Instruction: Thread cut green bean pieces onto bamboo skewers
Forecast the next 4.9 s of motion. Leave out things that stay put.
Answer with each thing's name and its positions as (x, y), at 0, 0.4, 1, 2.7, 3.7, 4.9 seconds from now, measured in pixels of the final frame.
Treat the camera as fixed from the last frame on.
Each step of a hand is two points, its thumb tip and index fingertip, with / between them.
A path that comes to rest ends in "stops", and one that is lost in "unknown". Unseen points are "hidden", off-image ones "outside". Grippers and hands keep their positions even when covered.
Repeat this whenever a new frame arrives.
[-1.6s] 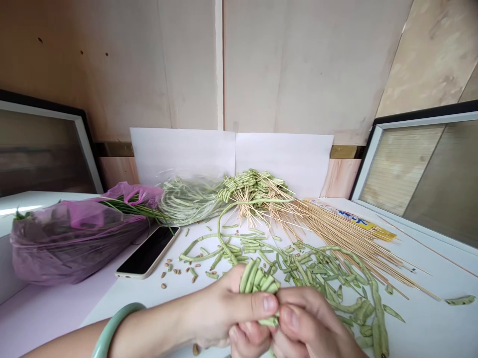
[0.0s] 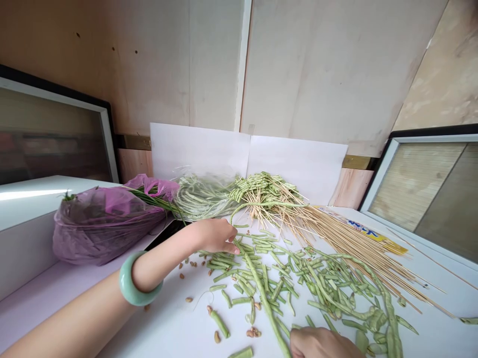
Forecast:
long green bean: (250, 264) (265, 267) (281, 237) (291, 258) (290, 245) (309, 252)
left hand: (240, 253)/(232, 244) (266, 265)/(243, 254) (310, 334)/(284, 306) (281, 239)/(284, 245) (301, 315)/(295, 317) (302, 323)/(261, 311)

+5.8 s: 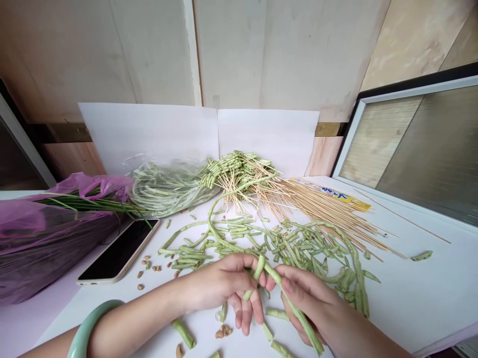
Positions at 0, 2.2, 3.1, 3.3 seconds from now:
long green bean: (261, 261) (256, 255) (234, 236) (237, 239)
handful of snapped green bean pieces: (255, 276) (263, 321) (250, 280) (249, 277)
left hand: (263, 285)/(267, 285) (275, 340)/(231, 337) (264, 270)/(260, 294) (261, 261)/(265, 277)
right hand: (279, 277)/(266, 274) (285, 317)/(290, 329) (288, 271)/(291, 293) (281, 274)/(275, 303)

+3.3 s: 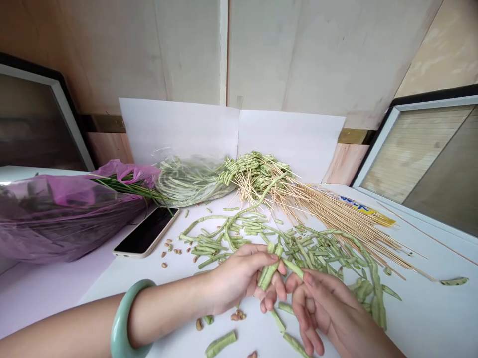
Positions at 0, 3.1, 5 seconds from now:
long green bean: (258, 233) (437, 246) (394, 326)
handful of snapped green bean pieces: (269, 268) (274, 263) (291, 319)
left hand: (281, 255)/(284, 271) (293, 275)/(286, 266) outside/(281, 351)
right hand: (301, 270)/(291, 297) (373, 256)/(364, 264) unknown

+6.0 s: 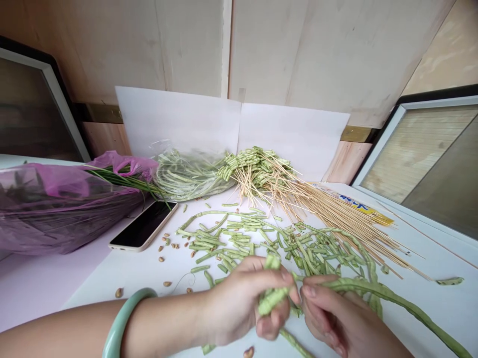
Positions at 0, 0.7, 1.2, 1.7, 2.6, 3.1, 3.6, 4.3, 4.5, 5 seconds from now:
long green bean: (388, 295) (366, 324) (335, 290) (302, 276) (320, 285) (315, 341) (317, 329) (330, 265) (329, 287) (329, 289)
handful of snapped green bean pieces: (272, 286) (283, 291) (270, 287) (266, 289) (268, 265) (278, 303) (277, 301) (272, 276) stops
left hand: (293, 276)/(298, 303) (324, 320)/(301, 311) (301, 271)/(282, 295) (278, 243)/(280, 293) (305, 284)/(282, 273) (305, 353)/(292, 333) outside/(306, 341) (313, 314)/(302, 301) (318, 312)/(306, 295) (310, 308)/(302, 287)
right hand: (296, 283)/(326, 327) (275, 330)/(273, 356) (310, 297)/(309, 286) (308, 276)/(288, 269) (304, 283)/(320, 308) (302, 331)/(315, 355) unknown

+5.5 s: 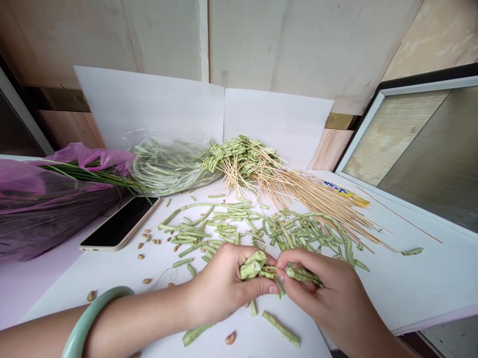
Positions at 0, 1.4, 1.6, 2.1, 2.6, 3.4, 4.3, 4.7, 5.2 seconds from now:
long green bean: (302, 274) (291, 277) (312, 318) (307, 324) (322, 303) (322, 310) (295, 285) (292, 286) (291, 282)
handful of snapped green bean pieces: (252, 266) (251, 263) (257, 290) (271, 339) (279, 339) (248, 255) (255, 261) (253, 255) (253, 254)
left hand: (286, 293)/(279, 279) (255, 266)/(261, 270) (249, 280)/(267, 283) (272, 315)/(293, 314) (277, 315)/(286, 320) (272, 267)/(257, 276) (284, 268)/(267, 301) (289, 279)/(263, 288) (283, 263)/(264, 287)
right hand: (290, 271)/(281, 280) (273, 270)/(283, 296) (271, 273)/(279, 286) (279, 281)/(286, 288) (296, 243)/(303, 257) (286, 242)/(288, 270) (273, 281)/(283, 272) (275, 276)/(286, 299) (268, 282)/(270, 284)

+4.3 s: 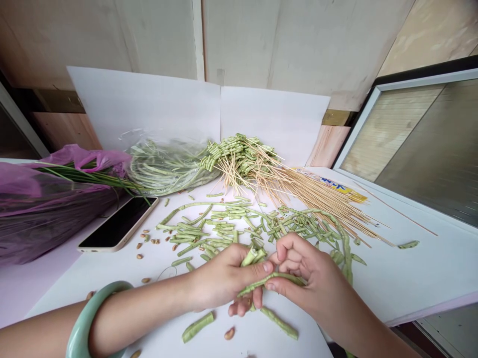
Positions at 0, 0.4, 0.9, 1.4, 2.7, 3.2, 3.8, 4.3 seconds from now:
long green bean: (291, 279) (288, 281) (288, 277) (288, 266) (285, 279) (312, 252) (364, 310) (370, 316)
handful of snapped green bean pieces: (252, 258) (250, 252) (250, 250) (241, 239) (210, 229) (213, 228) (216, 229) (218, 229)
left hand: (281, 264)/(264, 296) (285, 274)/(260, 284) (279, 258)/(261, 283) (265, 233)/(260, 259) (231, 217)/(235, 234) (235, 218)/(237, 238) (240, 220)/(238, 239) (241, 221)/(239, 241)
right hand: (270, 277)/(280, 268) (272, 271)/(283, 294) (265, 278)/(267, 280) (274, 262)/(264, 265) (283, 274)/(277, 278) (298, 239)/(297, 253) (304, 227)/(322, 249) (305, 229)/(319, 249)

